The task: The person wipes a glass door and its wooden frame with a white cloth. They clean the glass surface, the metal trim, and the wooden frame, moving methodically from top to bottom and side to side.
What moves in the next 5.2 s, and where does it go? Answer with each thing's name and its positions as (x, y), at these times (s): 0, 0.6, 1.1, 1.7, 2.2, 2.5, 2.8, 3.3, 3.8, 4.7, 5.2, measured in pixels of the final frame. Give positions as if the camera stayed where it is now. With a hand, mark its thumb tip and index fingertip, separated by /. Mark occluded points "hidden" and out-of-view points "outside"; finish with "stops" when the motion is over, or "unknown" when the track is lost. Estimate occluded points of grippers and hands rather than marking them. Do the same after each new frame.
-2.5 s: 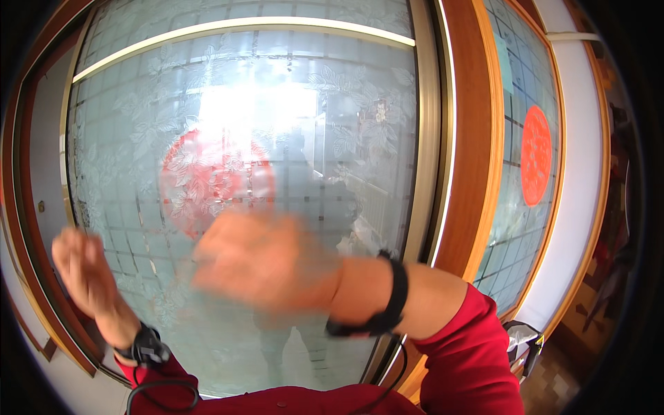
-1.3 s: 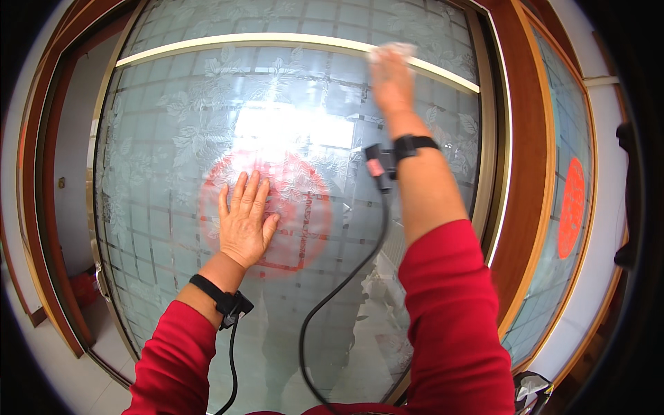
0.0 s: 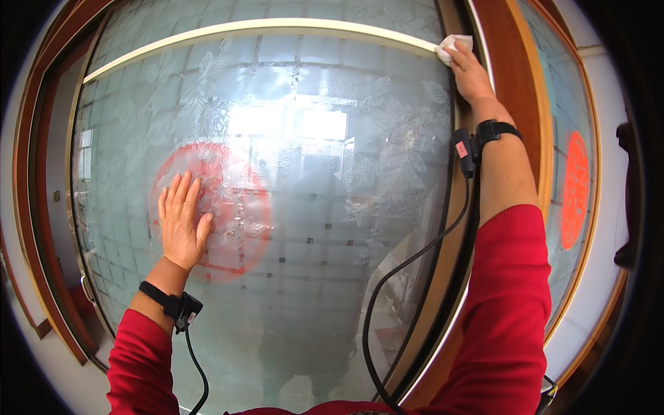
white cloth: (454, 49) (462, 164) (421, 343) (465, 229) (488, 117) (510, 88) (510, 104) (478, 307) (548, 43) (535, 239) (467, 374)
right hand: (450, 59)/(444, 48) (452, 189)/(452, 168) (404, 352)/(418, 339) (460, 248)/(462, 227) (489, 145)/(482, 137) (517, 103)/(503, 90) (502, 124)/(500, 112) (469, 333)/(466, 320) (553, 54)/(547, 41) (520, 267)/(528, 240) (453, 386)/(461, 371)

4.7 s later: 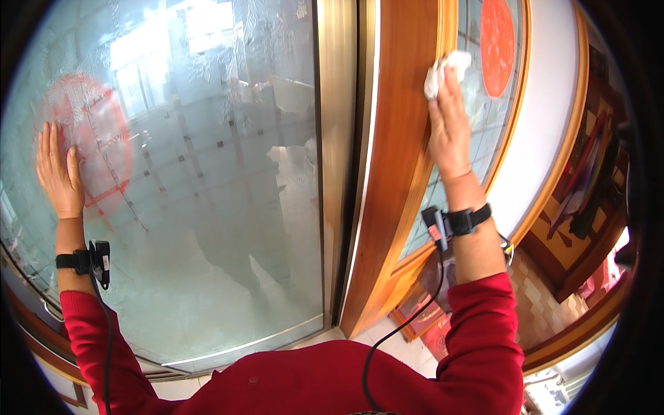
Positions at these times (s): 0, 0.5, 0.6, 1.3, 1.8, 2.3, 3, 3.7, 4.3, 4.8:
white cloth: (446, 72) (405, 229) (397, 230) (348, 219) (316, 117) (330, 208) (244, 227) (266, 34) (283, 188) (255, 102)
right hand: (434, 102)/(437, 71) (395, 244)/(397, 226) (387, 245)/(390, 226) (349, 237)/(341, 220) (312, 146)/(302, 120) (342, 206)/(334, 190) (255, 201)/(245, 200) (386, 78)/(387, 63) (393, 79)/(391, 73) (398, 81)/(395, 74)

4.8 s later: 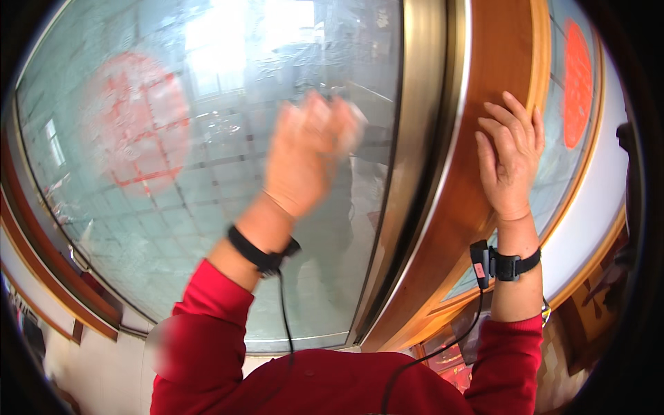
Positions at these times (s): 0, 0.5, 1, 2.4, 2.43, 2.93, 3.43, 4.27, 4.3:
white cloth: (340, 122) (211, 76) (297, 244) (363, 253) (364, 254) (289, 55) (320, 255) (334, 219) (328, 213)
left hand: (322, 152)/(341, 118) (209, 105)/(219, 65) (295, 255)/(315, 240) (340, 270)/(367, 255) (340, 269)/(367, 255) (277, 91)/(302, 49) (315, 268)/(339, 253) (326, 230)/(344, 204) (323, 233)/(344, 208)

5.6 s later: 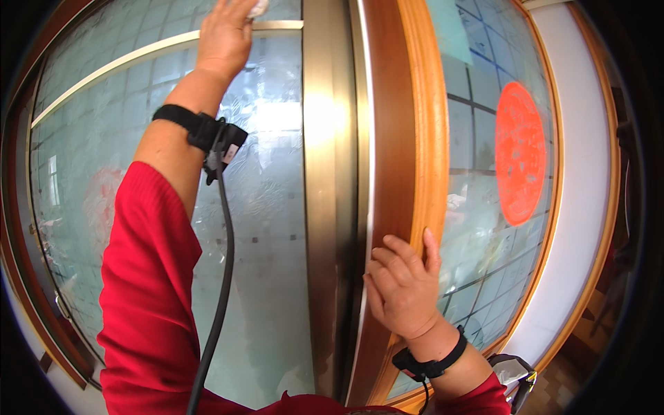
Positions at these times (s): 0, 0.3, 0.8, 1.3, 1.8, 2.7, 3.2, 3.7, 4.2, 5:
white cloth: (257, 7) (294, 24) outside (339, 65) (331, 211) (327, 278) (338, 62) (353, 62) (365, 62) (364, 214)
left hand: (242, 24)/(246, 1) (283, 35)/(294, 22) (293, 14)/outside (320, 73)/(336, 50) (320, 235)/(342, 207) (310, 293)/(331, 275) (322, 80)/(337, 49) (355, 13)/(357, 11) (355, 70)/(364, 63) (357, 241)/(370, 215)
right hand: (372, 275)/(373, 267) (369, 280)/(370, 271) (365, 284)/(368, 275) (374, 280)/(376, 274) (379, 278)/(380, 273) (371, 286)/(374, 282) (377, 286)/(378, 279) (373, 300)/(371, 293) (372, 302)/(370, 297) (447, 290)/(454, 275)

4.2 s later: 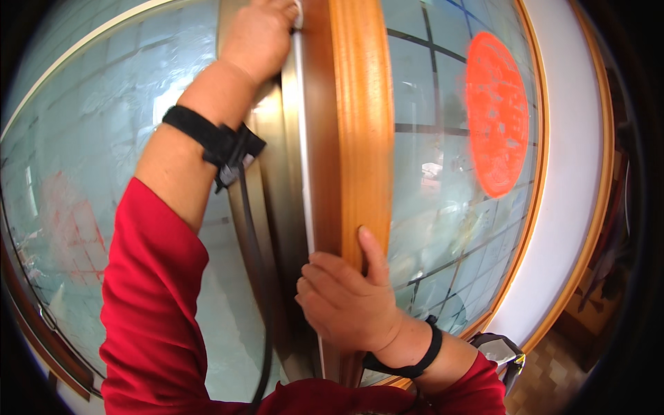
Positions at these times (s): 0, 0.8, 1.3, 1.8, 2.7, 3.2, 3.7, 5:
white cloth: (297, 13) (303, 189) (311, 291) (312, 307) outside (260, 10) (251, 51) hidden
left hand: (285, 23)/(297, 15) (298, 222)/(311, 189) (313, 316)/(319, 291) (300, 318)/(318, 303) outside outside (278, 83)/(294, 48) (292, 218)/(292, 218)
right hand: (312, 297)/(309, 291) (389, 299)/(392, 286) (334, 205)/(325, 178) (349, 205)/(327, 191) (324, 219)/(313, 211) (328, 214)/(321, 215) (341, 210)/(328, 203) (345, 209)/(330, 199)

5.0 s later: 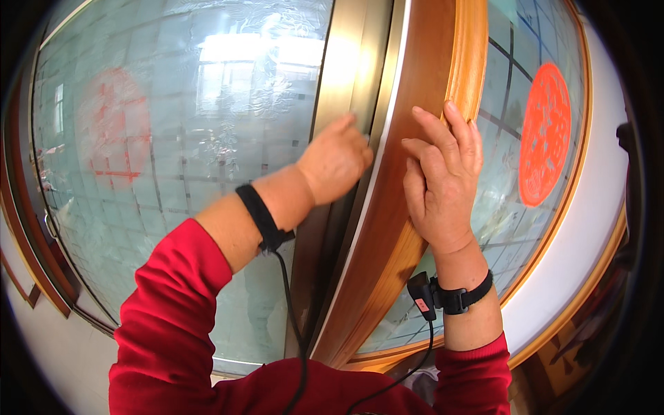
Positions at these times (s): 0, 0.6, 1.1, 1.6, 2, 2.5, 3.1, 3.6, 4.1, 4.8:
white cloth: hidden (388, 48) (368, 127) (368, 123) (362, 46) (327, 182) (359, 117) (357, 212) outside (399, 156)
frosted glass sliding door with gold trim: (162, 147) (162, 147) (162, 147) (162, 147) (169, 145) (167, 150) (149, 135) stops
left hand: (355, 163)/(354, 163) (368, 59)/(373, 54) (377, 166)/(375, 133) (339, 163)/(363, 129) (366, 72)/(374, 71) (321, 226)/(327, 222) (337, 137)/(352, 115) (346, 245)/(357, 217) (408, 8)/outside (380, 176)/(400, 151)
right hand: (420, 160)/(412, 147) (422, 164)/(414, 149) (425, 162)/(417, 151) (423, 160)/(415, 151) (418, 158)/(412, 151) (420, 159)/(414, 155) (424, 159)/(417, 148) (426, 161)/(419, 150) (417, 167)/(411, 154) (428, 162)/(443, 138)

